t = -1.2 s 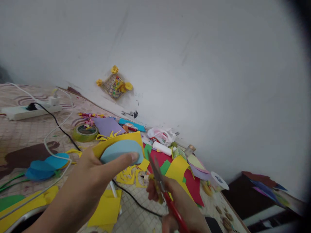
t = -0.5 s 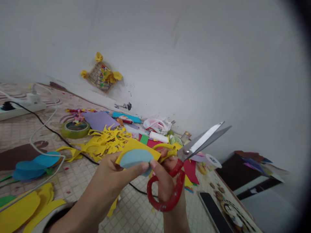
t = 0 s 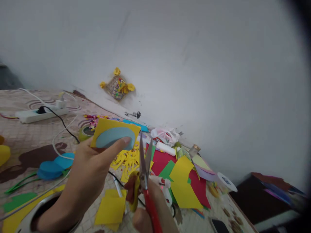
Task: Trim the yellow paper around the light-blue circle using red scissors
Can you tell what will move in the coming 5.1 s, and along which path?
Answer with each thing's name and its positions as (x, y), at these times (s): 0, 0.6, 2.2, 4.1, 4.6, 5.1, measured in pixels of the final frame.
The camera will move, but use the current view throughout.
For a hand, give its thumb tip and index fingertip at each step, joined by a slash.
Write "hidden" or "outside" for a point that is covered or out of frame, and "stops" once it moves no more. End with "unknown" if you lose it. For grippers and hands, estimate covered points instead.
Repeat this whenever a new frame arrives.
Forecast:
red-handled scissors: (145, 185) (143, 182) (151, 183) (152, 185) stops
light-blue paper circle: (115, 138) (121, 145) (127, 153) hidden hidden (128, 157)
yellow paper piece: (116, 128) (122, 133) (127, 139) hidden hidden (129, 141)
left hand: (131, 139)/(125, 142) (134, 145)/(131, 146) (144, 159)/(137, 168) unknown
right hand: (128, 215)/(125, 188) (129, 211)/(125, 191) (138, 220)/(133, 182) outside/(137, 184) outside/(140, 176) (142, 231)/(144, 179)

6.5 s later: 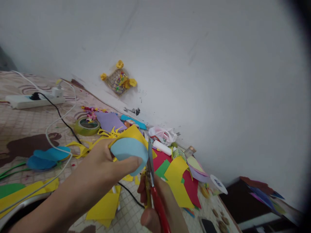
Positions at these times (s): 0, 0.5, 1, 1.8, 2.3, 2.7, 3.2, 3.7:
red-handled scissors: (151, 181) (167, 192) (182, 169) (138, 180) (145, 181) stops
light-blue paper circle: hidden (120, 142) (149, 175) (114, 128) (128, 141) (132, 147) stops
yellow paper piece: hidden (121, 128) (153, 167) (119, 120) (132, 132) (136, 136) (135, 135) (134, 135)
right hand: (144, 221)/(140, 183) outside/(156, 194) (154, 178)/(161, 175) (128, 207)/(125, 190) (136, 209)/(126, 188) (134, 219)/(131, 180) (133, 214)/(132, 179) (138, 214)/(134, 181)

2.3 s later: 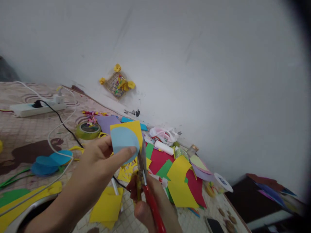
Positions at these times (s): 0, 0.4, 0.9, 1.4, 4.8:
light-blue paper circle: (125, 142) (129, 148) (128, 148) (127, 148) (123, 146)
left hand: (140, 147)/(137, 148) (148, 157)/(142, 158) (146, 154)/(140, 157) (140, 151)/(138, 157) (137, 152)/(132, 157)
right hand: (134, 209)/(127, 189) (132, 218)/(130, 181) (132, 214)/(132, 180) (137, 214)/(133, 182) unknown

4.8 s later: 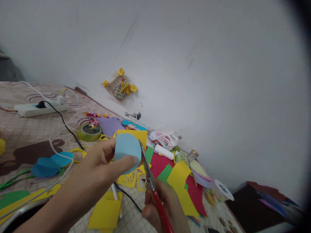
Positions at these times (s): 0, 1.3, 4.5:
red-handled scissors: hidden (156, 187) (168, 177)
light-blue paper circle: (128, 151) (136, 164) (136, 166)
yellow paper piece: (133, 140) (142, 154) (143, 161)
left hand: (142, 157)/(136, 162) (149, 179)/(138, 187) (148, 160)/(139, 171)

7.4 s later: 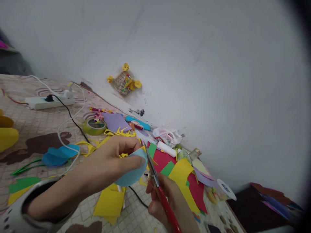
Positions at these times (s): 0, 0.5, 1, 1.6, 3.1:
red-handled scissors: (156, 183) (162, 194) (163, 195) (167, 199) (176, 210)
light-blue paper circle: (132, 167) (135, 182) (136, 182) (138, 185) (143, 196)
left hand: (145, 163)/(136, 167) (151, 176)/(140, 180) (151, 179)/(142, 180) (152, 181)/(144, 183) (161, 192)/(153, 194)
right hand: (146, 202)/(149, 195) (154, 217)/(157, 210) (156, 217)/(158, 211) (163, 221)/(163, 215) outside/(170, 227)

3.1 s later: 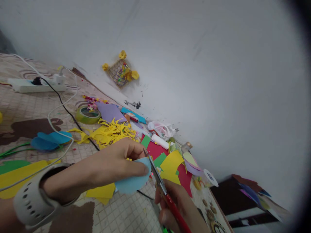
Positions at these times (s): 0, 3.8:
red-handled scissors: (164, 190) (156, 169)
light-blue paper circle: (133, 176) (131, 194)
yellow paper piece: (101, 191) (118, 175)
left hand: (150, 172)/(143, 176) (124, 171)/(120, 172)
right hand: (156, 219)/(157, 205) (136, 171)/(144, 172)

